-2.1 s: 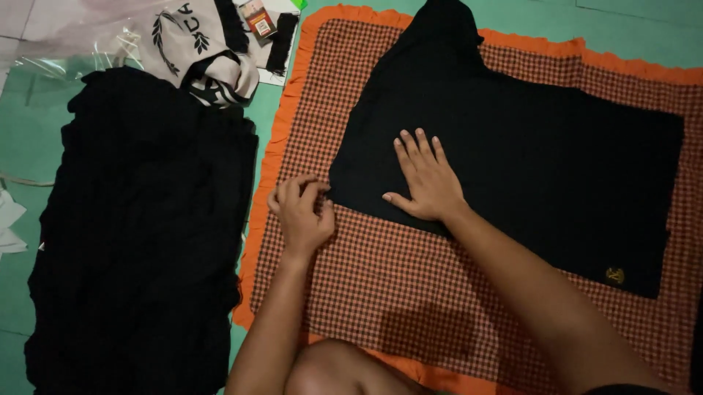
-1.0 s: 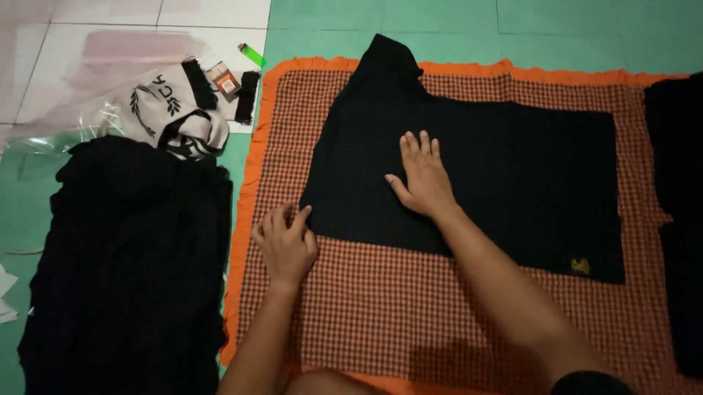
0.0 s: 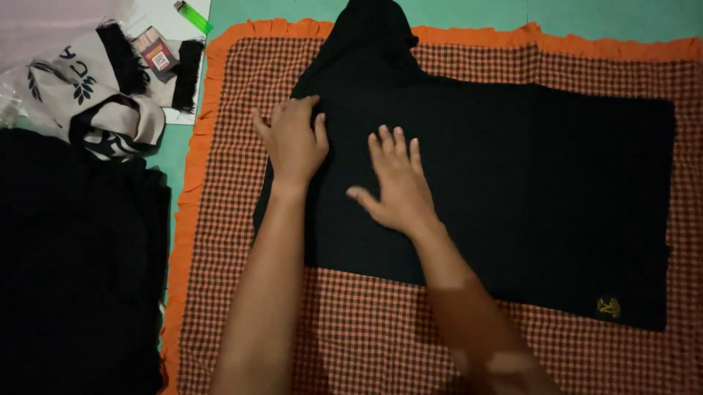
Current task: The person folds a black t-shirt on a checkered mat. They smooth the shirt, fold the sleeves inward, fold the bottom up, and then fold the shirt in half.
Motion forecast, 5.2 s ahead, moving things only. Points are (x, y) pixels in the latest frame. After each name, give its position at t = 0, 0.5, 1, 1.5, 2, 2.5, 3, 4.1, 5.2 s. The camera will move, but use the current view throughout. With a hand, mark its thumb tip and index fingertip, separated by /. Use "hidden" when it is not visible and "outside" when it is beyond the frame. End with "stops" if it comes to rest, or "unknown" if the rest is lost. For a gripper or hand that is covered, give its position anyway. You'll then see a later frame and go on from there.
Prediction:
left hand: (323, 115)/(316, 99) (321, 114)/(317, 107) (282, 184)/(284, 172) (269, 234)/(271, 231) (265, 245)/(264, 244) (319, 224)/(316, 192) (333, 227)/(317, 176) (379, 129)/(360, 84) (413, 95)/(413, 64)
right hand: (349, 192)/(372, 137) (401, 157)/(411, 142) (393, 206)/(390, 199) (385, 248)/(385, 247) (378, 260)/(379, 261) (333, 231)/(333, 206) (327, 253)/(332, 196) (590, 153)/(630, 111) (622, 121)/(637, 106)

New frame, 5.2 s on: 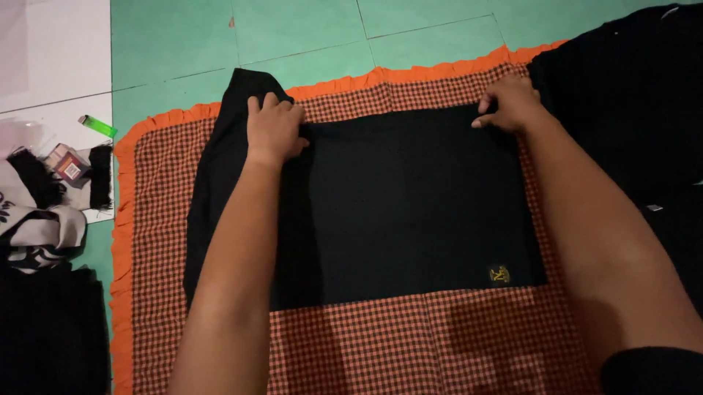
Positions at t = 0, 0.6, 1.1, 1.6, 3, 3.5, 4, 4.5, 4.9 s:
black t-shirt with small gold logo: (368, 206) (367, 207) (371, 238) (368, 243) (337, 250) stops
left hand: (304, 145)/(296, 121) (297, 135)/(293, 120) (294, 222)/(287, 223) (305, 262)/(305, 249) (210, 219)/(198, 199) (199, 215)/(195, 203) (187, 221)/(184, 207) (187, 220)/(183, 206) (180, 222)/(185, 204)
right hand: (474, 124)/(481, 110) (487, 109)/(491, 102) (533, 200)/(518, 191) (512, 230)/(514, 219) (232, 255)/(225, 250) (226, 325)/(219, 309) (240, 320)/(228, 311) (237, 333)/(227, 325) (245, 332)/(229, 322)

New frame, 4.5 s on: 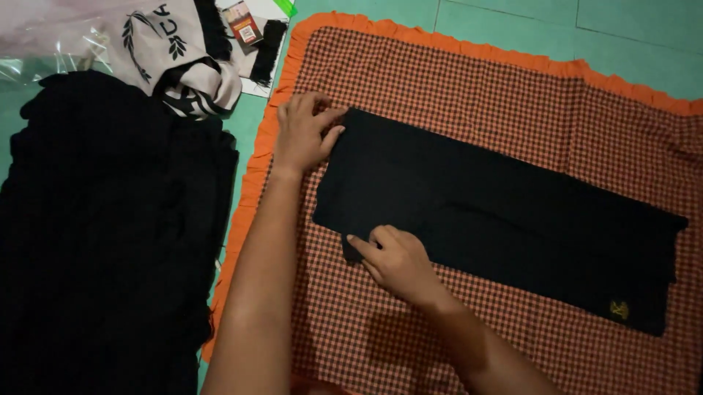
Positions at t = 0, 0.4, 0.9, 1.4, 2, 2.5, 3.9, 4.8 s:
left hand: (342, 128)/(343, 113) (347, 127)/(356, 111) (343, 163)/(332, 163) (356, 244)/(333, 239) (346, 237)/(336, 238) (347, 245)/(333, 240) (348, 244)/(331, 243) (345, 252)/(330, 252)
right hand: (361, 254)/(354, 243) (360, 257)/(351, 241) (426, 241)/(437, 239) (430, 242)/(435, 244) (436, 247)/(448, 237) (438, 258)/(437, 253) (347, 199)/(351, 122) (340, 201)/(348, 125)

